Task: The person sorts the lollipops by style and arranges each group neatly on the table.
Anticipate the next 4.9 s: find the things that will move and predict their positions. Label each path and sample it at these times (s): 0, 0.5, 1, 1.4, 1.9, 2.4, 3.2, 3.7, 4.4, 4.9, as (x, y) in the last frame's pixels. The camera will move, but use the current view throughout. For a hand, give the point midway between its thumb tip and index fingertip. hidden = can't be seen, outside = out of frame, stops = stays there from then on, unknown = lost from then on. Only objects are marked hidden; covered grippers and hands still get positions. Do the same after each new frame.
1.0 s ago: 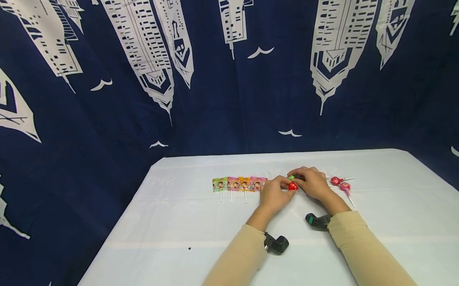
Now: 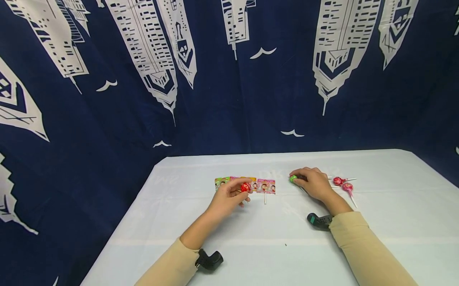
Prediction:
red round lollipop: (245, 188) (220, 195) (211, 202) (211, 205) (212, 207) stops
green round lollipop: (293, 179) (293, 179) (293, 179) (293, 178) (287, 170) (270, 170) (241, 193) (230, 206) (222, 209) (222, 208)
left hand: (255, 186) (226, 193) (218, 201) (218, 205) stops
right hand: (297, 177) (297, 177) (297, 178) (297, 177) (289, 169) (273, 169) (246, 191) (235, 205) (228, 207) (227, 207)

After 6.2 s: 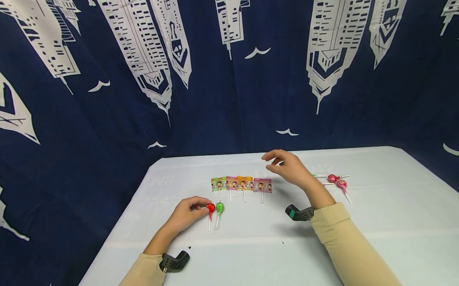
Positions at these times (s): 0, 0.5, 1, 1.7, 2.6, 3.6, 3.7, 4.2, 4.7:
green round lollipop: (307, 176) (307, 176) (307, 176) (306, 176) (307, 174) (288, 164) (287, 164) (276, 170) (256, 183)
right hand: (270, 163) (299, 160) (309, 166) (309, 173) (308, 171) (292, 161) (291, 162) (279, 170) (261, 183)

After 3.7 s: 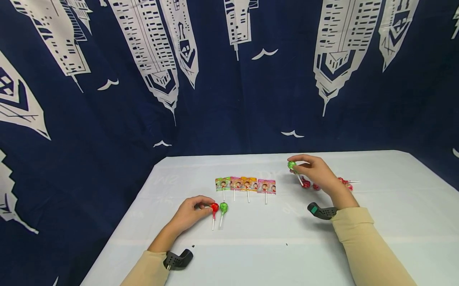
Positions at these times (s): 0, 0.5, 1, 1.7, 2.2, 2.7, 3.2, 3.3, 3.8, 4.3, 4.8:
green round lollipop: (292, 165) (281, 172) (260, 184) (240, 201) (234, 206) (232, 209) stops
right hand: (296, 164) (284, 171) (265, 184) (245, 201) (238, 206) (236, 209) (236, 209) (236, 208) (241, 198) (250, 184) (271, 172)

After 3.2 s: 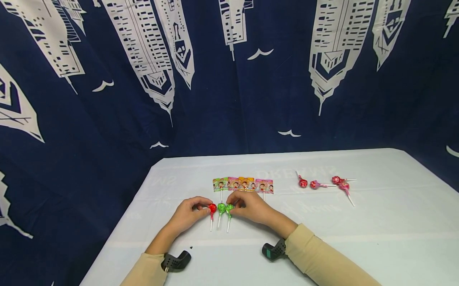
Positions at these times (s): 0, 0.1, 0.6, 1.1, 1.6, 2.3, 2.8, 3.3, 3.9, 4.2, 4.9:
right hand: (233, 209) (233, 208) (238, 198) (248, 184) (268, 171) (293, 167) (301, 174) (304, 182) (304, 184) (303, 184) (304, 175)

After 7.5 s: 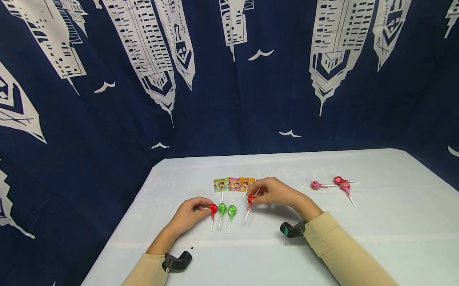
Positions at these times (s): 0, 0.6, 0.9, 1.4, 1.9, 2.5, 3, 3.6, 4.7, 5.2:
red round lollipop: (251, 199) (242, 208) stops
pink round lollipop: (315, 185) (315, 185) (315, 185) (315, 185) (315, 185) (315, 185) (315, 185) (315, 185) (311, 183) (306, 180)
right hand: (255, 201) (246, 210) (244, 211) (247, 205) (256, 190) (283, 176) (304, 173) (315, 180) (314, 184) (309, 181)

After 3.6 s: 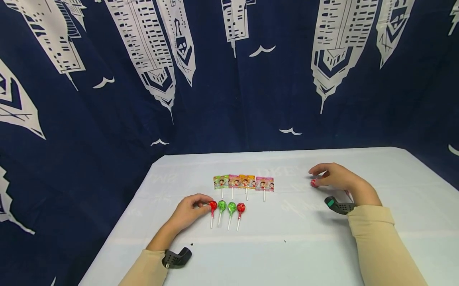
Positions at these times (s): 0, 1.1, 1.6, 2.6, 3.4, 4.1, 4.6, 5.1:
pink round lollipop: (314, 183) (311, 181) (307, 178) (291, 178) (276, 189) (264, 199) (256, 204) (251, 206)
right hand: (315, 178) (314, 182) (309, 180) (295, 179) (280, 189) (269, 199) (261, 205) (255, 207)

